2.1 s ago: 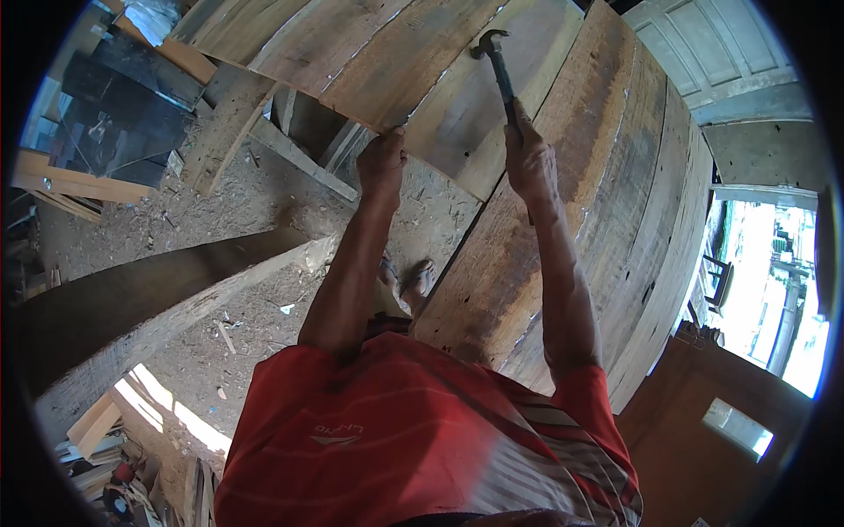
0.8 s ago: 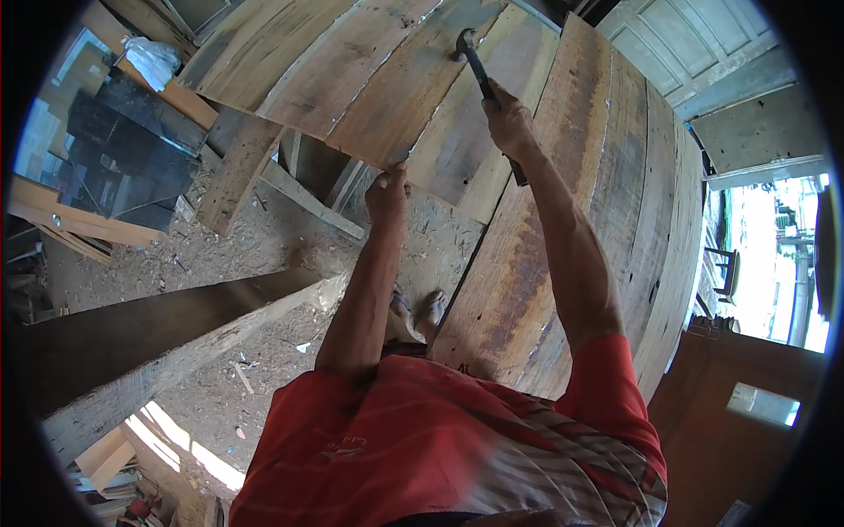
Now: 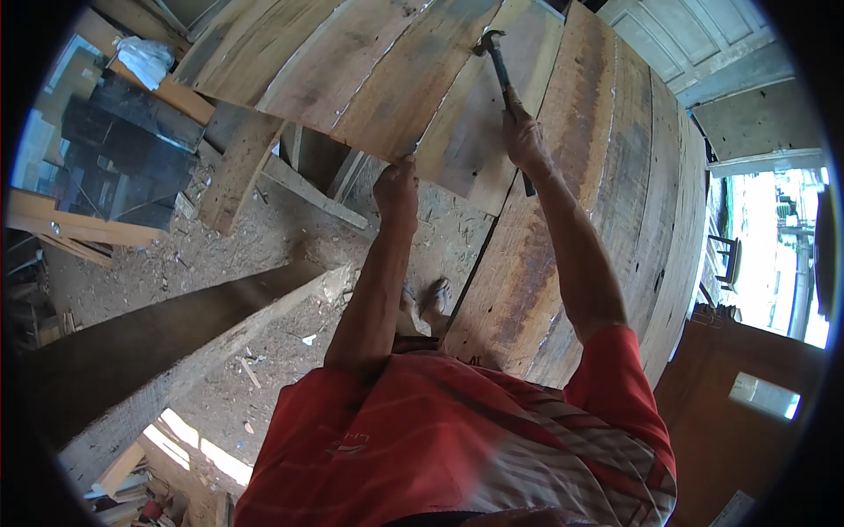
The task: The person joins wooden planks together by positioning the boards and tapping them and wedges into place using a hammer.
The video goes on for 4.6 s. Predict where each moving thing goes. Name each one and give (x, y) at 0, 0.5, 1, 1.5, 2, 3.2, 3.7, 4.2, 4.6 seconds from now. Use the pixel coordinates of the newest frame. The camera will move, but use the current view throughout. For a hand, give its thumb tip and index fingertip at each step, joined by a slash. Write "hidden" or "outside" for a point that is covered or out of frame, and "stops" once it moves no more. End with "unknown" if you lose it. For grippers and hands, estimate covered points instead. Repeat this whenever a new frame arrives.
claw hammer with dark handle: (508, 96) (532, 86) (527, 83) (536, 146) (523, 355) (351, 421) (321, 416) (329, 428) (324, 421)
left hand: (410, 157)/(412, 163) (410, 157)/(415, 168) (408, 157)/(410, 166) (406, 157)/(408, 165) (361, 257)/(373, 265) (246, 408)/(240, 394) (283, 417)/(284, 399) (278, 413)/(282, 398) (277, 410)/(281, 396)
right hand: (508, 111)/(511, 87) (523, 96)/(531, 75) (518, 94)/(526, 74) (539, 163)/(541, 145) (515, 398)/(533, 356) (346, 419)/(345, 422) (320, 418)/(317, 416) (326, 429)/(324, 425) (323, 424)/(321, 420)

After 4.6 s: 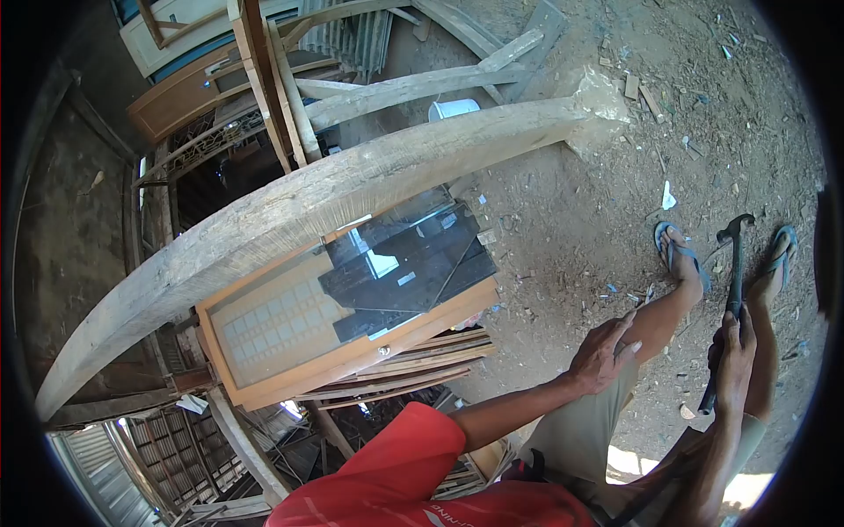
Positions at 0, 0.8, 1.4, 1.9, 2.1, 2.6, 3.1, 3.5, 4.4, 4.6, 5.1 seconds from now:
claw hammer with dark handle: (732, 306) (753, 303) (770, 276) (793, 275) (799, 284) (803, 270) (798, 287) hidden hidden hidden hidden
left hand: (633, 347)/(631, 310) (642, 349)/(639, 319) (658, 333)/(653, 300) (666, 320)/(661, 287) (669, 321)/(665, 288) (675, 318)/(668, 285) (680, 348)/(671, 308) (721, 363)/(700, 321) unknown
right hand: (730, 313)/(730, 308) (750, 299)/(743, 308) (769, 277)/(760, 287) (794, 283)/(785, 279) (799, 288)/(788, 287) (806, 272)/(797, 272) (788, 317)/(798, 295) unknown

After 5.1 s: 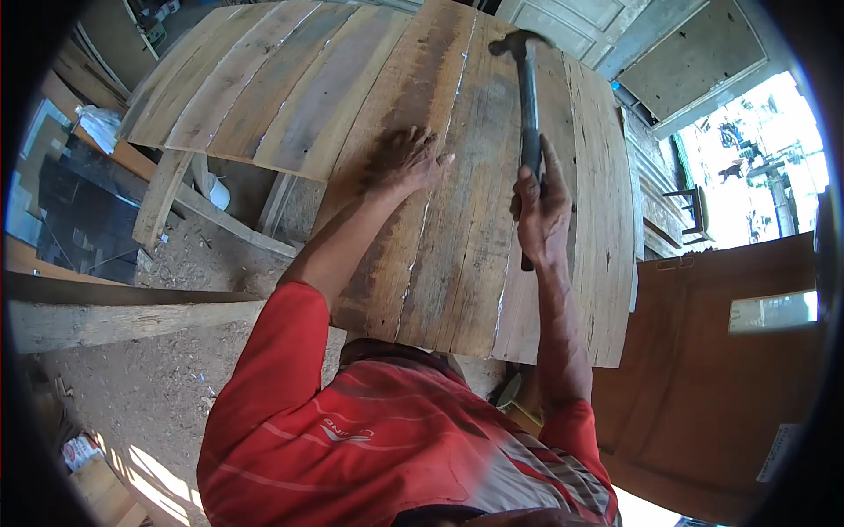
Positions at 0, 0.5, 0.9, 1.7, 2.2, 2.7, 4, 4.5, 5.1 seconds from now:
claw hammer with dark handle: (530, 142) (477, 121) (510, 78) (550, 51) (489, 145) (540, 128) (506, 124) (572, 325) (415, 472)
left hand: (444, 156)/(427, 133) (456, 147)/(442, 126) (454, 153)/(438, 126) (460, 160)/(439, 127) (465, 163)/(439, 128) (465, 166)/(441, 127) (464, 168)/(438, 129) (461, 163)/(435, 124) (384, 421)/(387, 401)
right hand: (521, 168)/(542, 145) (483, 143)/(488, 119) (506, 103)/(519, 81) (536, 70)/(557, 50) (487, 154)/(496, 152) (536, 151)/(548, 137) (503, 136)/(510, 133) (547, 337)/(555, 334) (408, 468)/(402, 468)

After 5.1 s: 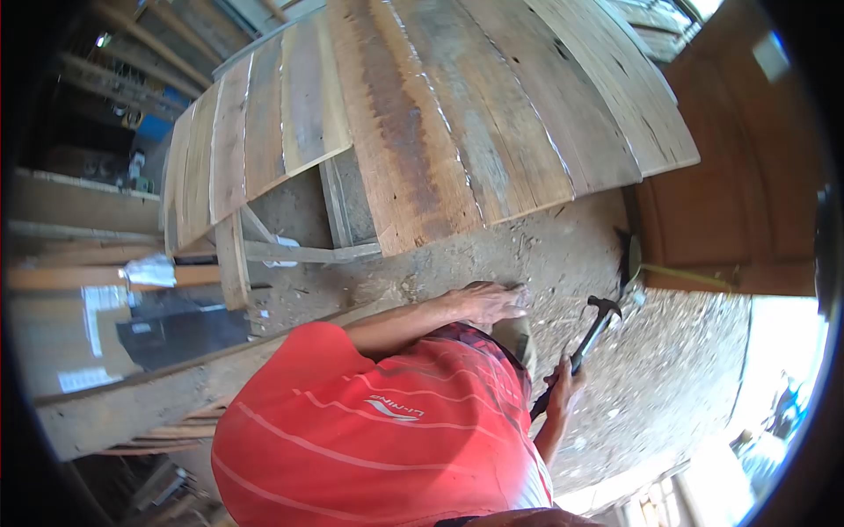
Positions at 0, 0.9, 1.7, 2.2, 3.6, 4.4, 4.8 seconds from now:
claw hammer with dark handle: (576, 357) (502, 368) (511, 370) (515, 414) (689, 224) (692, 146) (676, 130)
left hand: (519, 314)/(515, 298) (465, 350)/(459, 332) (467, 353)/(464, 336) (477, 358)/(479, 349) (633, 221)/(626, 230) (669, 174)/(658, 187) (674, 165)/(671, 173)
right hand: (567, 355)/(562, 361) (508, 362)/(502, 366) (517, 366)/(510, 368) (527, 407)/(517, 410) (689, 231)/(687, 230) (704, 154)/(700, 146) (696, 139)/(689, 124)

